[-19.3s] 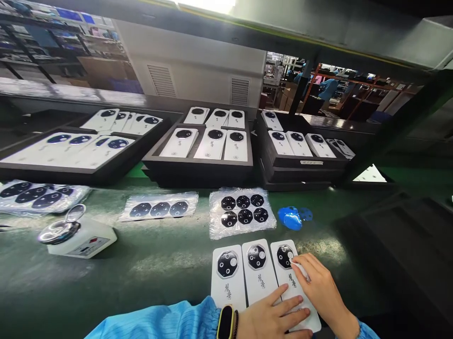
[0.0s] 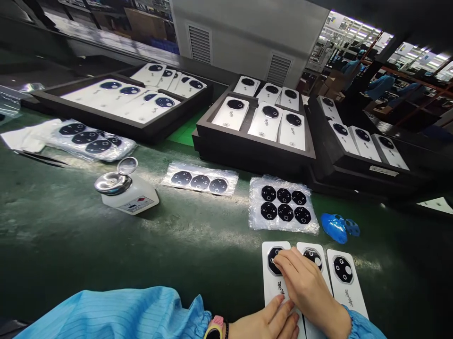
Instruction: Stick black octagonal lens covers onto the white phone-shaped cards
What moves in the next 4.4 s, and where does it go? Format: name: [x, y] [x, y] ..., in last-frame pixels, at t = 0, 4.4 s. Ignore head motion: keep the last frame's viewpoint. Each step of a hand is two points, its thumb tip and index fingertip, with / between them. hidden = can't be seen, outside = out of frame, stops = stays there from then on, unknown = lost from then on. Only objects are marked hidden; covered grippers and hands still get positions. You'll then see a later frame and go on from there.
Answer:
right hand: [286, 260]/[273, 265] [417, 298]/[395, 281]

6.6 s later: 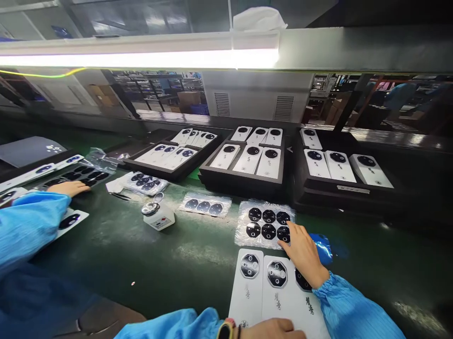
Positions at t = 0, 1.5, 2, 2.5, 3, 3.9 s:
black octagonal lens cover: [284, 234] [302, 269] [302, 269] [298, 269] [299, 274] [298, 276]
right hand: [281, 232]/[278, 220] [311, 278]/[299, 247] [310, 257]/[310, 257] [304, 255]/[300, 256] [305, 260]/[301, 263] [303, 263]/[295, 267]

